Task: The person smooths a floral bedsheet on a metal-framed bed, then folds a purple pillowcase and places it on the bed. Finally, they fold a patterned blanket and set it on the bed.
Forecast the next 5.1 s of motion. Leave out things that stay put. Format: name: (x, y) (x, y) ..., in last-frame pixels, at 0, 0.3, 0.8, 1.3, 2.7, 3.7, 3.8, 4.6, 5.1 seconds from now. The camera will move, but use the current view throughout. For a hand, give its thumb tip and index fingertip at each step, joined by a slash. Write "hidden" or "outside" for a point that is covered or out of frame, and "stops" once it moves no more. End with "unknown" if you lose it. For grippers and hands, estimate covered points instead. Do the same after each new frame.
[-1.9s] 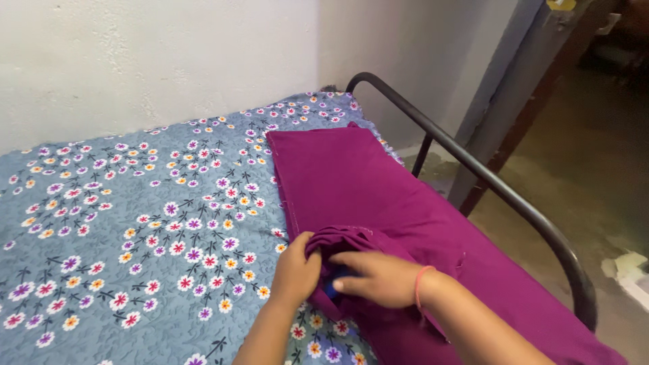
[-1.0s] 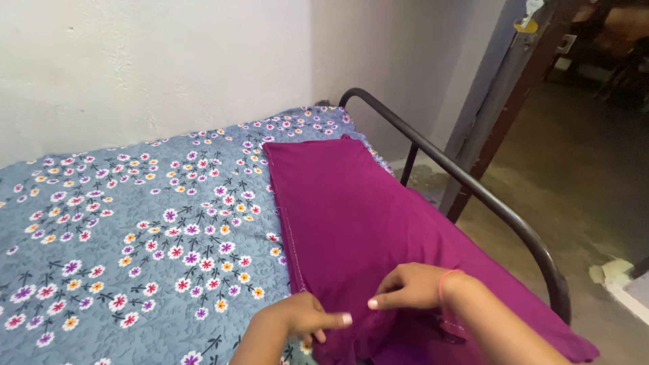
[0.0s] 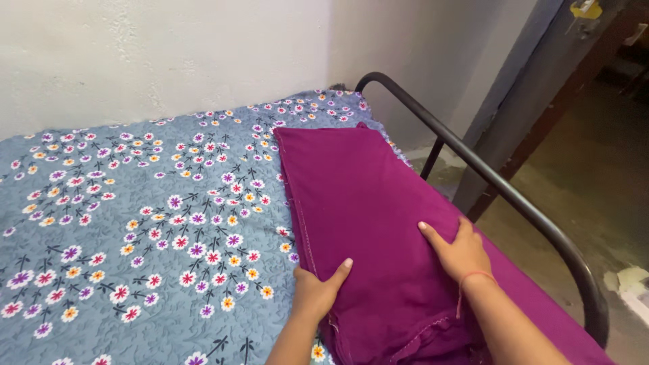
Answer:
purple pillow in pillowcase: (365, 218) (365, 189) (365, 204) (364, 190) (362, 210) (351, 204) stops
left hand: (346, 259)/(296, 265) (315, 228)/(309, 213) (329, 235)/(291, 213) (330, 242)/(306, 195) (315, 306)/(307, 267) (351, 234)/(334, 204) (365, 239)/(352, 208) (310, 249)/(292, 234) (348, 232)/(339, 210)
right hand: (420, 224)/(464, 215) (445, 185)/(452, 165) (429, 255)/(466, 205) (467, 223)/(462, 199) (459, 288)/(462, 262) (388, 241)/(406, 195) (375, 254)/(379, 206) (408, 224)/(419, 196) (380, 230)/(400, 189)

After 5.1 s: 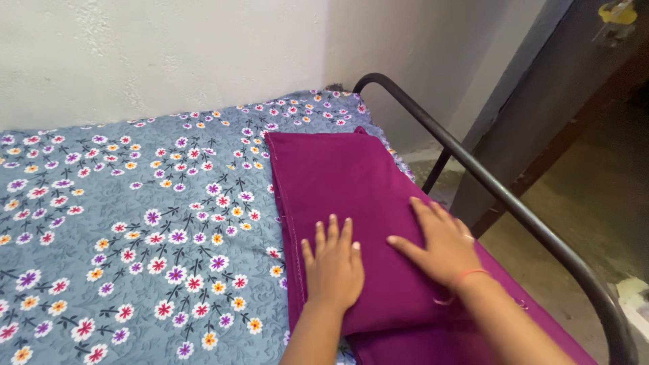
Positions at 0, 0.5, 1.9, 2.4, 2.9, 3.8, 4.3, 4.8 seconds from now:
purple pillow in pillowcase: (355, 218) (355, 218) (355, 218) (355, 218) (318, 229) (280, 209) (291, 131) (296, 125)
left hand: (356, 245)/(345, 219) (353, 235)/(342, 206) (314, 225)/(298, 210) (282, 236)/(261, 222) (306, 245)/(272, 260) (270, 232)/(263, 211) (337, 220)/(286, 201) (322, 227)/(322, 209)
right hand: (391, 243)/(413, 198) (369, 242)/(357, 205) (393, 205)/(401, 198) (364, 206)/(374, 183) (386, 212)/(412, 214) (382, 189)/(386, 172) (359, 225)/(367, 201) (394, 207)/(397, 200)

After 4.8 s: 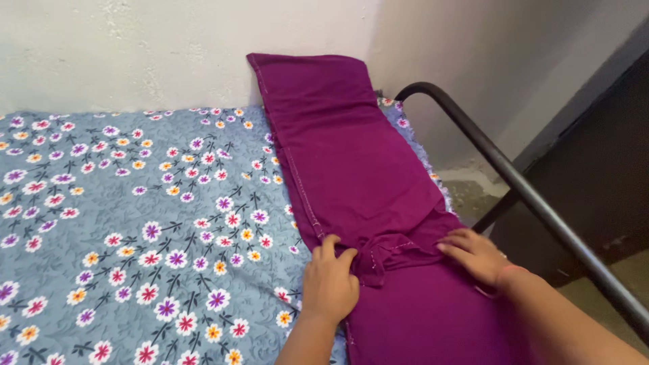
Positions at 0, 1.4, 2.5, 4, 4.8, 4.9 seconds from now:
purple pillow in pillowcase: (340, 162) (359, 170) (356, 166) (291, 227) stops
left hand: (350, 275)/(352, 251) (386, 278)/(372, 278) (405, 282)/(371, 261) (206, 346)/(195, 336) (98, 362)/(109, 348) outside/(89, 360)
right hand: (442, 255)/(444, 242) (454, 276)/(442, 259) (445, 260)/(449, 239) outside/(193, 344) outside/(87, 345) outside/(68, 357)

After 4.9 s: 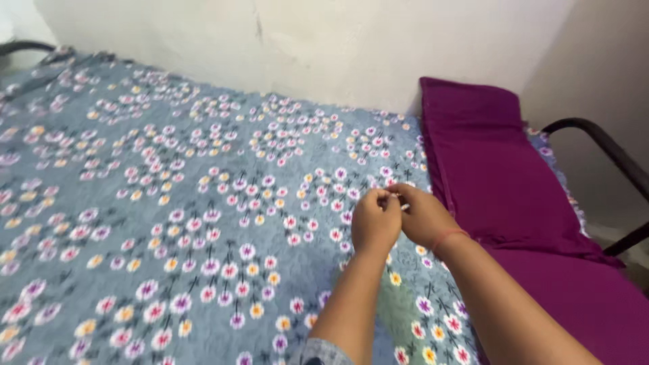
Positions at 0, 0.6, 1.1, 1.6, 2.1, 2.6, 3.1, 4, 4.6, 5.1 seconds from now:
grey patterned blanket: hidden hidden hidden outside outside outside outside hidden outside (97, 185)
left hand: (395, 195)/(390, 197) (274, 185)/(276, 188) (147, 184)/(155, 187) (121, 178)/(130, 184) outside outside unknown
right hand: (393, 208)/(386, 191) (277, 194)/(271, 182) (151, 202)/(145, 187) (136, 186)/(125, 178) outside outside unknown

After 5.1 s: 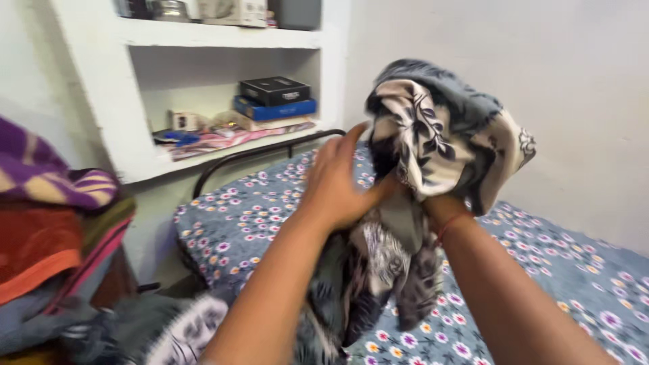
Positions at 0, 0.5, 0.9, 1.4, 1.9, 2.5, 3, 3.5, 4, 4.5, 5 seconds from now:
grey patterned blanket: (390, 228) (385, 236) (389, 272) (390, 262) (421, 251) (451, 277) (453, 283) (504, 295) (546, 327) outside outside
left hand: (383, 188)/(354, 133) (327, 185)/(321, 179) (425, 200)/(413, 165) (348, 273)/(345, 266) (497, 143)/(459, 104) (475, 174)/(453, 150) (469, 225)/(445, 220) (524, 222)/(533, 199) (582, 296)/(582, 272) (625, 315)/(614, 312) outside/(603, 363)
right hand: (405, 163)/(404, 161) (438, 217)/(449, 207) (409, 208)/(413, 182) (460, 185)/(464, 172) (446, 194)/(443, 192) (465, 240)/(466, 221) (529, 228)/(563, 202) (559, 215)/(560, 207) outside outside/(647, 319) outside

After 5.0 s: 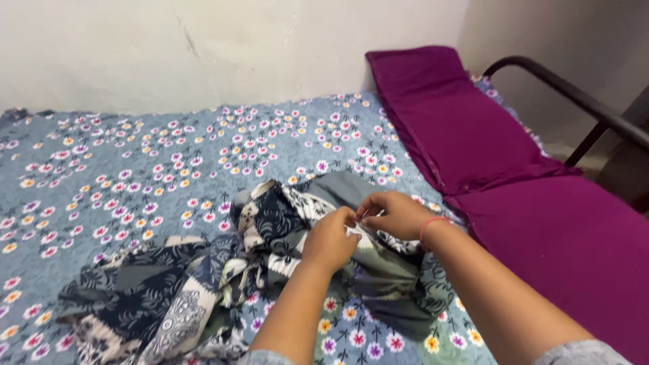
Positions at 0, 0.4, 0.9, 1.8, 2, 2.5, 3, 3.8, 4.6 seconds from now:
grey patterned blanket: (272, 259) (262, 265) (252, 256) (307, 248) (316, 252) (309, 260) (322, 245) (315, 235) (324, 261)
left hand: (359, 236)/(353, 220) (316, 261)/(318, 261) (350, 202)/(348, 182) (326, 191)/(323, 178) (364, 188)/(356, 175) (333, 176)/(334, 164) (290, 209)/(289, 200) (236, 204)/(229, 194) (292, 227)/(288, 221)
right hand: (365, 223)/(361, 215) (363, 232)/(359, 225) (387, 191)/(376, 188) (406, 177)/(393, 130) (384, 183)/(367, 166) (372, 212)/(366, 161) (477, 128)/(458, 122) (459, 100)/(455, 98) (372, 153)/(377, 169)

